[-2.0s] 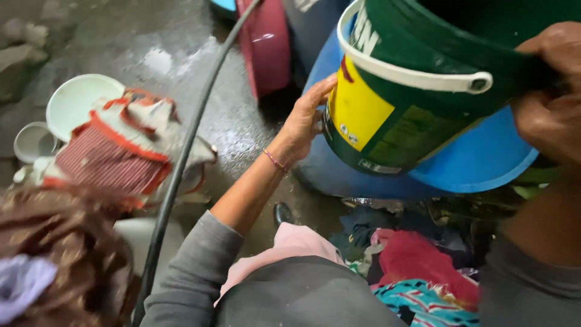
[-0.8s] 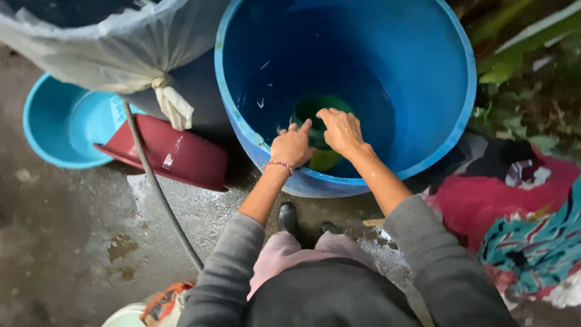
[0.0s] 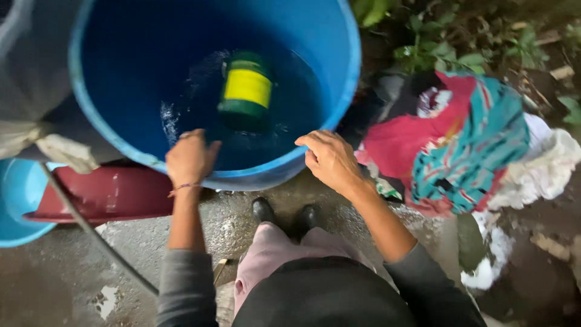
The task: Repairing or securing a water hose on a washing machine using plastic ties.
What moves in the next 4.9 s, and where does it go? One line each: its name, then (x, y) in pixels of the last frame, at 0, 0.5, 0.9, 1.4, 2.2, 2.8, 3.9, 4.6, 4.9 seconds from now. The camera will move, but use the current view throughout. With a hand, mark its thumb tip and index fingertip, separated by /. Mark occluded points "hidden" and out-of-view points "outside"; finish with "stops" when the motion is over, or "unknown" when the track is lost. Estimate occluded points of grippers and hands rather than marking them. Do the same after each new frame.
left hand: (219, 144)/(202, 138) (220, 146)/(204, 143) (216, 144)/(204, 144) (207, 145)/(196, 147) (193, 286)/(166, 288) outside outside outside outside
right hand: (309, 151)/(300, 142) (327, 150)/(320, 142) (259, 122)/(249, 114) (242, 115)/(231, 111) (198, 277)/(178, 278) outside outside outside outside

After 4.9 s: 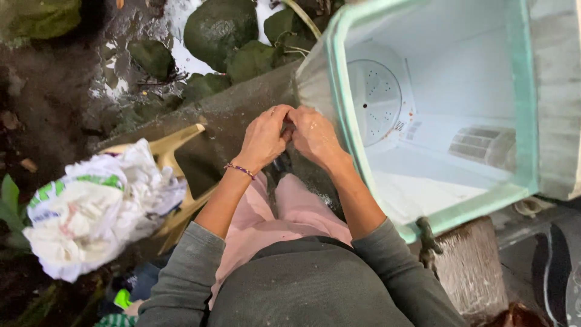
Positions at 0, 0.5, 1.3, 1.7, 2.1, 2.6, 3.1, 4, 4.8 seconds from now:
corrugated washing machine drain hose: (304, 18) (304, 18) (304, 18) (304, 18) (304, 18) (304, 18) (296, 33) (267, 13) outside
clear plastic tie strip: hidden hidden hidden (253, 29) (271, 22) hidden hidden outside outside
left hand: (289, 129)/(291, 117) (260, 57)/(261, 41) (242, 20)/(242, 1) (249, 24)/(251, 15) (267, 19)/(267, 13) (283, 27)/(282, 21) (282, 32)/(281, 28) outside/(238, 1) outside
right hand: (297, 129)/(288, 120) (268, 61)/(264, 50) (252, 30)/(251, 26) (257, 36)/(257, 34) (280, 27)/(278, 24) (307, 34)/(307, 27) (305, 47)/(308, 41) (277, 24)/(278, 24) (243, 6)/outside

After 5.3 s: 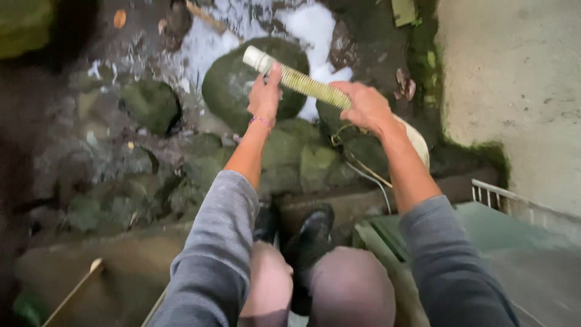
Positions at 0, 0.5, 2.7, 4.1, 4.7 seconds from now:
corrugated washing machine drain hose: (334, 96) (399, 153) hidden hidden hidden
clear plastic tie strip: (254, 89) (333, 141) hidden hidden hidden
left hand: (277, 67)/(263, 75) (333, 103)/(326, 127) unknown
right hand: (342, 119)/(331, 84) (345, 165)/(347, 124) unknown

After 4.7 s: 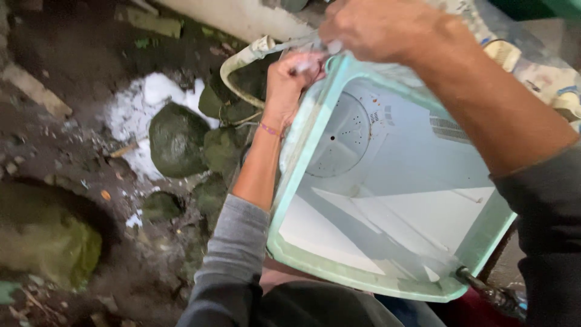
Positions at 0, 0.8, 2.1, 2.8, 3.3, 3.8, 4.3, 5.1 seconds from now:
corrugated washing machine drain hose: (227, 73) (242, 54) (240, 53) (232, 54) (238, 52) (254, 60) (249, 79) hidden
clear plastic tie strip: (309, 47) (280, 50) (282, 49) (277, 57) (274, 52) (322, 65) (302, 76) (317, 83)
left hand: (319, 71)/(320, 59) (315, 78)/(310, 77) (307, 86)/(306, 77) (304, 85)/(306, 77) (293, 66)/(294, 55) (313, 55)/(326, 51) (277, 87)/(278, 81) (304, 101)/(308, 86)
right hand: (337, 47)/(338, 41) (312, 66)/(317, 63) (311, 65)/(310, 53) (307, 73)/(311, 69) (303, 77)/(306, 72) (290, 106)/(291, 99) (302, 109)/(313, 115) (253, 119)/(253, 131)

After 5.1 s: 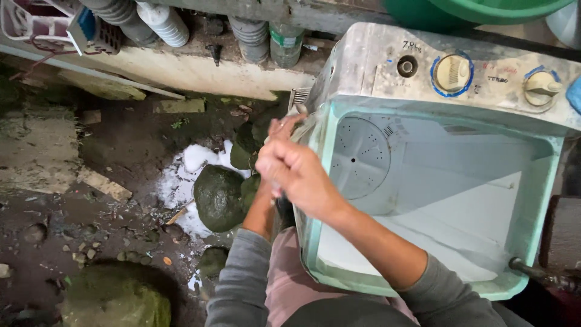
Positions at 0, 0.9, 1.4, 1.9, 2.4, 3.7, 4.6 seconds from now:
corrugated washing machine drain hose: hidden (290, 125) (310, 110) (313, 104) hidden hidden hidden
clear plastic tie strip: (307, 125) (306, 119) (313, 121) (301, 150) (260, 91) (282, 116) (289, 110)
left hand: (305, 139)/(305, 127) (294, 133)/(291, 134) (317, 123)/(311, 122) (317, 124)/(313, 121) (297, 120)/(303, 111) (291, 118)/(294, 121) (300, 120)/(301, 119)
right hand: (261, 168)/(263, 176) (299, 179)/(295, 176) (258, 196)/(259, 189) (271, 207)/(277, 208) (246, 75)/(252, 89) (298, 111)/(305, 104) (295, 121)/(302, 115)

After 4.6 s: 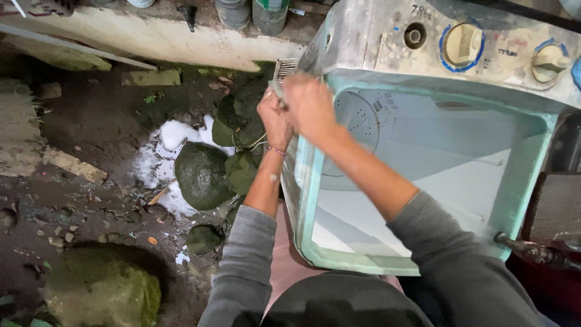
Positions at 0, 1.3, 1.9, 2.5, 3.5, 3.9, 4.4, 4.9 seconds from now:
corrugated washing machine drain hose: hidden (270, 122) (270, 127) (269, 132) (292, 94) (303, 77) stops
clear plastic tie strip: (277, 89) (283, 86) (278, 88) (280, 77) (298, 87) (306, 90) (298, 97) (304, 92)
left hand: (289, 99)/(290, 98) (307, 98)/(303, 100) (294, 96)/(288, 97) (287, 94)/(289, 84) (306, 97)/(306, 86) (303, 94)/(302, 89) (301, 110)/(310, 94) (302, 100)/(306, 91)
right hand: (285, 101)/(293, 95) (303, 90)/(298, 79) (301, 93)/(296, 72) (302, 85)/(296, 67) (296, 101)/(294, 83) (311, 104)/(311, 98) (308, 90)/(308, 87) (304, 98)/(308, 99)

